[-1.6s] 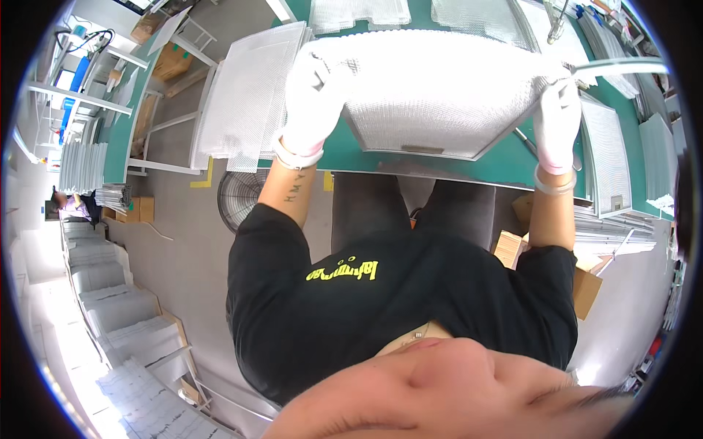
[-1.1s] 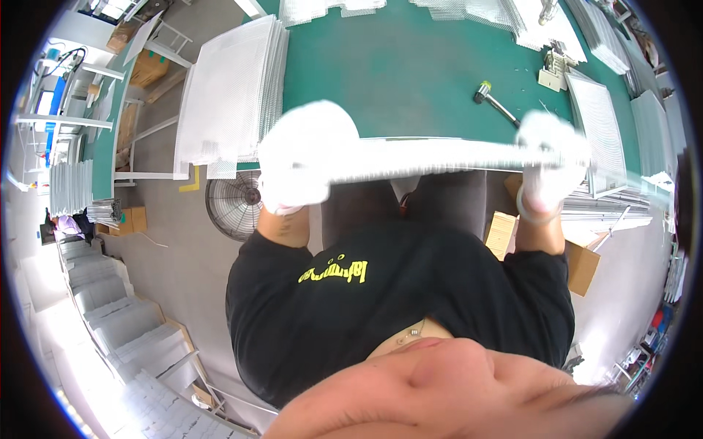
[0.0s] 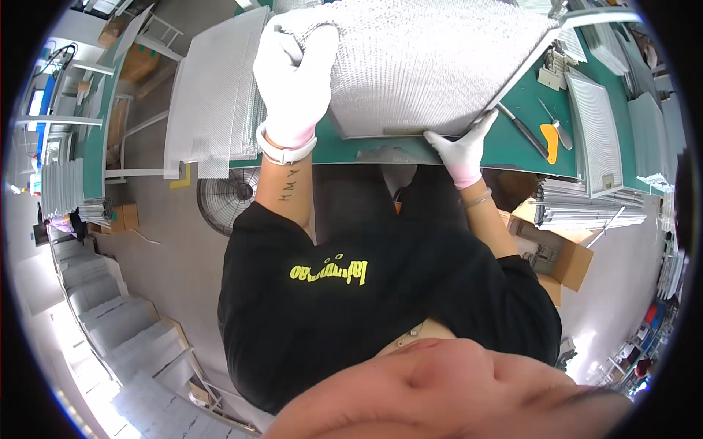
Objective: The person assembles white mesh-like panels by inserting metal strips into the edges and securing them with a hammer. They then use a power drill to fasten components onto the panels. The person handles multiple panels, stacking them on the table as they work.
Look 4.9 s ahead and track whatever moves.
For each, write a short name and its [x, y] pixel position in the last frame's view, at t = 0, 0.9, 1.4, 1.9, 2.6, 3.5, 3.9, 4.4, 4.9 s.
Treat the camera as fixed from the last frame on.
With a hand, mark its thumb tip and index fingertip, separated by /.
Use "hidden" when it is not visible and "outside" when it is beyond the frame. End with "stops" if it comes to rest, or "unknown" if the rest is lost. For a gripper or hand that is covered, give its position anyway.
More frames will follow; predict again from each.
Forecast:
metal-framed mesh filter panel: [423, 71] [426, 218] [422, 210] [407, 143] [425, 86] [415, 83] [406, 81] [401, 88] [404, 97]
left hand: [318, 29]/[310, 31] [367, 183]/[381, 156] [349, 167]/[361, 146] [333, 167]/[323, 140] [331, 76]/[323, 62] [341, 38]/[288, 17] [305, 43]/[282, 24] [309, 48]/[288, 28] [304, 53]/[279, 37]
right hand: [428, 130]/[494, 107] [531, 256]/[530, 238] [533, 253]/[526, 229] [553, 164]/[539, 167] [548, 86]/[534, 47] [489, 56]/[428, 20] [477, 53]/[420, 18] [480, 58]/[424, 26] [366, 56]/[345, 23]

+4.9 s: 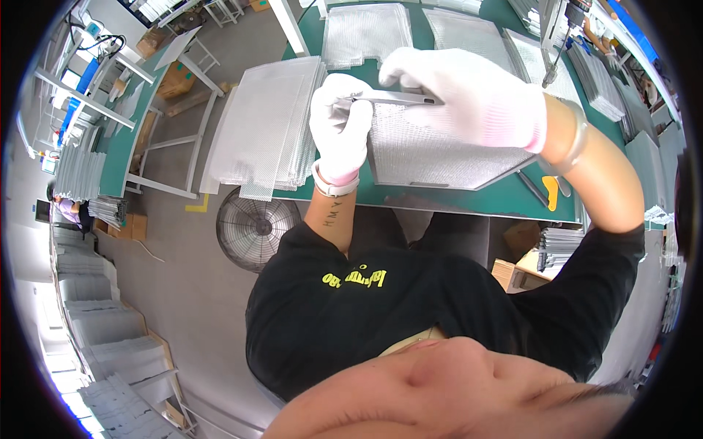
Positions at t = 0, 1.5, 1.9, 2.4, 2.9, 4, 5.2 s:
metal-framed mesh filter panel: [439, 145] [418, 119] [415, 117] [411, 120] [410, 120] [423, 112] [408, 111]
black-handled mallet with yellow tip: [527, 181] [514, 163] [613, 166] [575, 171] [597, 161] [524, 176] [524, 176]
power drill on a hanging gray screw feeder: [576, 16] hidden hidden hidden hidden hidden [561, 106]
left hand: [366, 103]/[351, 87] [496, 137]/[524, 133] [496, 147]/[494, 131] [498, 148]/[484, 131] [499, 146]/[482, 130] [515, 129]/[511, 128] [503, 147]/[506, 136]
right hand: [417, 112]/[405, 85] [521, 178]/[524, 172] [613, 197]/[620, 156] [587, 199]/[584, 169] [579, 207]/[584, 167] unknown

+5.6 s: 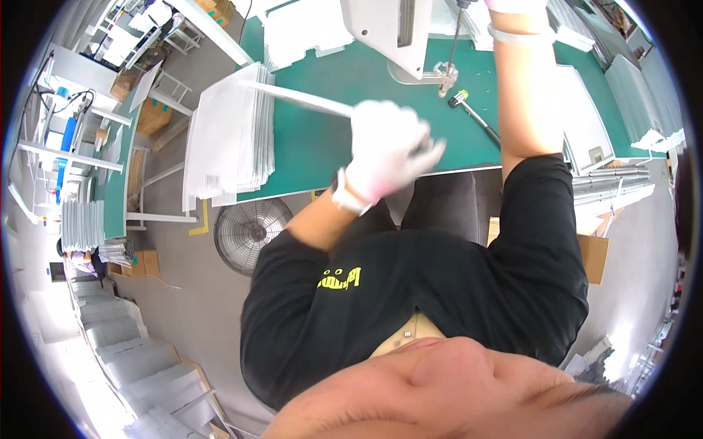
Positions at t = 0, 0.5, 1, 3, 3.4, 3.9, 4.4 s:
metal-framed mesh filter panel: [330, 106] [393, 163] [414, 185] [418, 186] [451, 168] [572, 113] [572, 109]
power drill on a hanging gray screw feeder: [465, 4] [458, 7] [455, 54] hidden hidden hidden outside
notched metal mesh sheet: [218, 137] [218, 137] [218, 137] [218, 137] [218, 137] [221, 141] [293, 109]
left hand: [431, 149]/[416, 146] [362, 156]/[352, 141] [397, 169]/[396, 161] [411, 161]/[405, 140] [388, 162]/[379, 131] [231, 216]/[222, 188] [322, 183]/[326, 166]

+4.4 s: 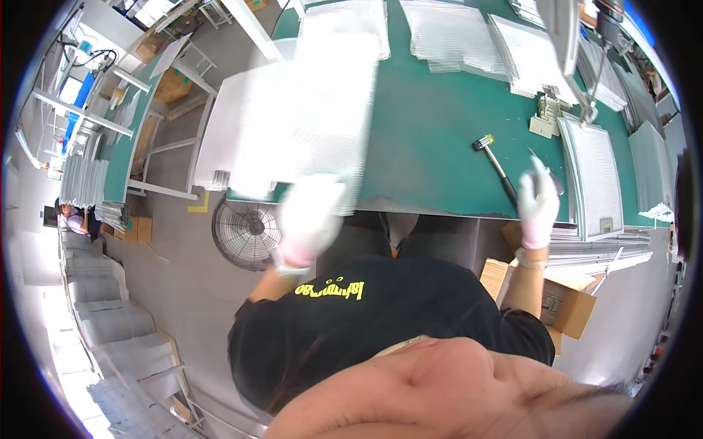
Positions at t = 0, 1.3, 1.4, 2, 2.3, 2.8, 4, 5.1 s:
notched metal mesh sheet: [319, 121] [383, 141] [383, 141] [383, 141] [383, 141] hidden hidden hidden
notched metal mesh sheet: [349, 22] [346, 26] [339, 29] [374, 126] [373, 135] [376, 136] [399, 141] [399, 141]
notched metal mesh sheet: [450, 36] [450, 36] [450, 36] hidden hidden hidden [442, 29] [519, 99]
left hand: [333, 202]/[341, 188] [284, 6]/[291, 3] [291, 30]/[295, 23] [357, 170]/[327, 139] [357, 168]/[332, 138] [358, 170]/[337, 142] [429, 80]/[425, 69] [485, 48]/[481, 41]
right hand: [529, 178]/[535, 161] [424, 156]/[422, 133] [424, 154]/[423, 131] [431, 173]/[456, 139] [425, 169]/[444, 138] [423, 171]/[435, 146] [470, 19]/[471, 15] [566, 120]/[571, 103]

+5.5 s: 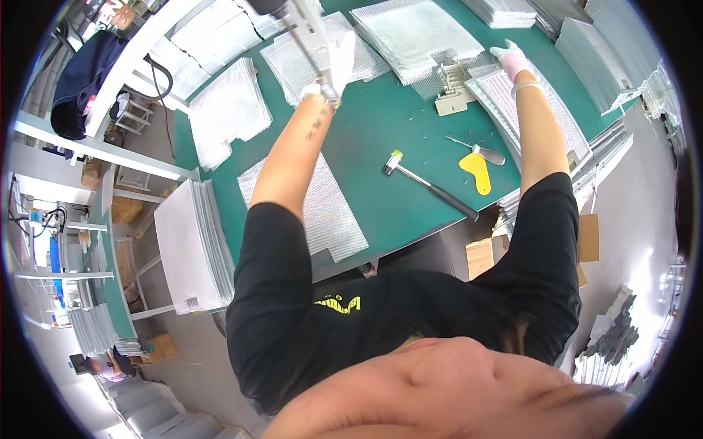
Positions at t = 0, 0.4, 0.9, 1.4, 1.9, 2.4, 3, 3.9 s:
notched metal mesh sheet: [420, 38] [411, 44] [425, 36] [416, 27] [429, 21] [415, 33] stops
notched metal mesh sheet: [319, 55] [319, 55] [319, 55] [319, 55] [319, 55] [319, 55] [319, 55] [294, 69]
left hand: [352, 42]/[334, 31] [293, 105]/[285, 101] [315, 106]/[290, 99] [288, 142]/[267, 121] [257, 184]/[236, 167] [293, 114]/[288, 109] [305, 90]/[314, 88] [278, 80]/[280, 68]
right hand: [487, 48]/[499, 39] [441, 63]/[438, 50] [438, 98]/[420, 66] [466, 24]/[462, 9] [489, 23]/[488, 22] [447, 86]/[460, 62] [416, 168]/[414, 142] [420, 189]/[420, 164]

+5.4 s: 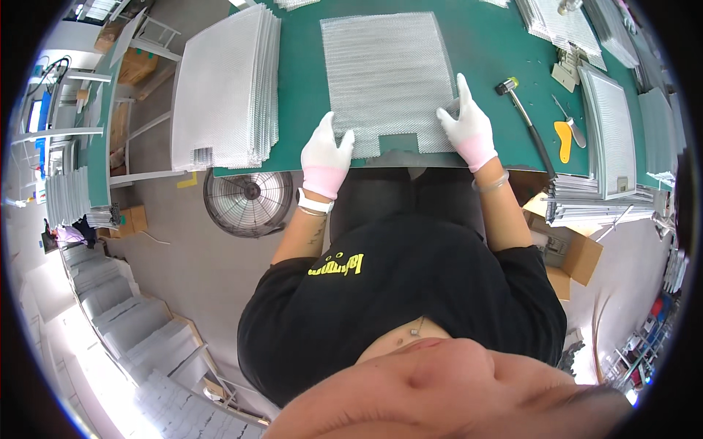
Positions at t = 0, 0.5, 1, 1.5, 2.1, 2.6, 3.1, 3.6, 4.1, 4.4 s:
notched metal mesh sheet: outside outside outside outside outside outside [350, 24] [374, 53] [385, 58] [386, 65]
left hand: [351, 133]/[330, 113] [349, 135]/[327, 114] [355, 133]/[352, 104] [348, 137]/[325, 104] [349, 154]/[329, 120] [347, 153]/[327, 119] [270, 122]/[303, 74] [328, 120]/[308, 84] [341, 134]/[315, 98] [320, 137]/[298, 96]
right hand: [441, 111]/[461, 75] [438, 113]/[448, 87] outside outside outside outside [419, 46]/[477, 2] [472, 110]/[495, 74] [453, 116]/[452, 101] [463, 117]/[453, 91]

